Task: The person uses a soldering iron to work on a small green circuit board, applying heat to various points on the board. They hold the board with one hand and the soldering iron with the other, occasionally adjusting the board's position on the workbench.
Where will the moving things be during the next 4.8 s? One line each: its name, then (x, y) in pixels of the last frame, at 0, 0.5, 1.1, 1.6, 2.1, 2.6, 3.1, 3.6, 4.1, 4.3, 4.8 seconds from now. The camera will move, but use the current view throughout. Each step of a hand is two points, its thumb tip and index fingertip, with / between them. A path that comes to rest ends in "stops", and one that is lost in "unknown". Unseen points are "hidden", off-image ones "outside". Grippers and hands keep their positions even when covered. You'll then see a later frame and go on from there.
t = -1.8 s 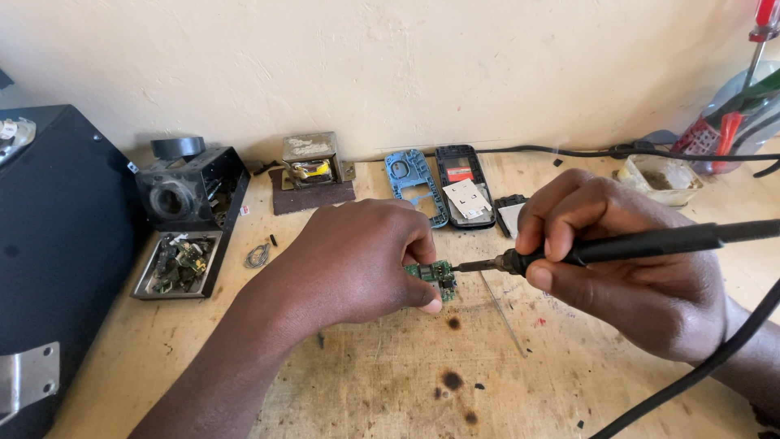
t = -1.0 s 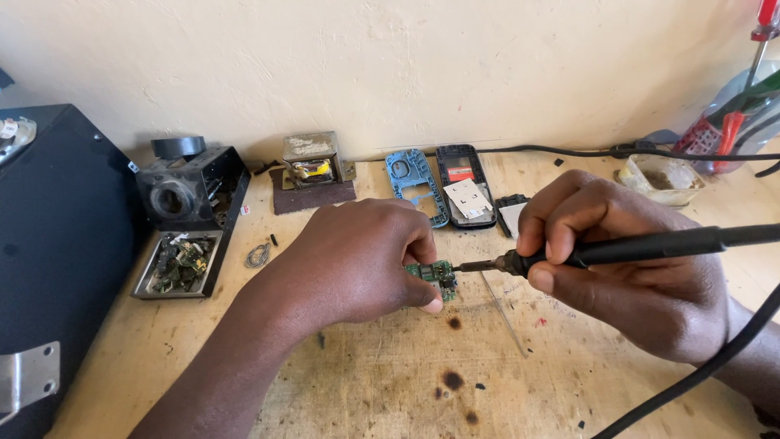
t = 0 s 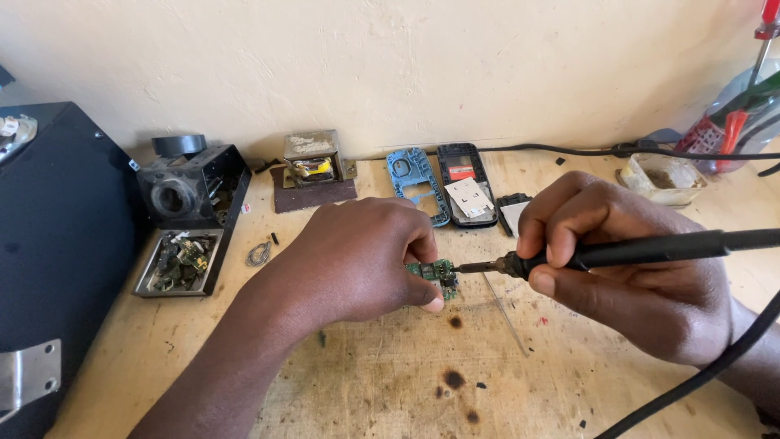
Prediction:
black soldering iron: (618, 254) (611, 259) (609, 268) (618, 262) (615, 266) (623, 263) (617, 263) (623, 263) (615, 268) stops
right hand: (539, 274)/(560, 269) (534, 278)/(557, 275) (533, 284)/(549, 282) (542, 280)/(562, 277) (539, 283)/(557, 279) (546, 281)/(566, 278) (542, 282)/(559, 279) (543, 282)/(565, 277) (540, 284)/(557, 281) stops

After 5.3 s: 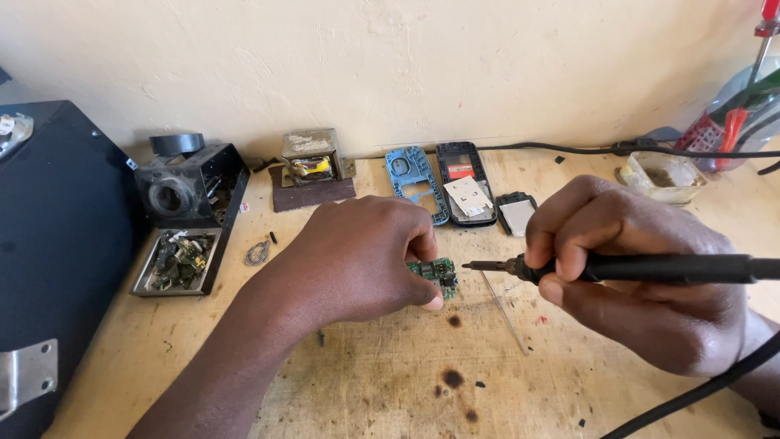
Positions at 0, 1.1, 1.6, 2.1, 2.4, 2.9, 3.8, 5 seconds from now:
black soldering iron: (630, 267) (625, 273) (614, 280) (612, 280) (620, 276) (613, 282) (622, 272) (619, 272)
right hand: (545, 280)/(571, 280) (541, 284)/(563, 287) (535, 292)/(553, 297) (528, 285)/(554, 297) (536, 286)/(561, 295) (534, 291)/(557, 300) (543, 287)/(563, 294) (540, 286)/(559, 290)

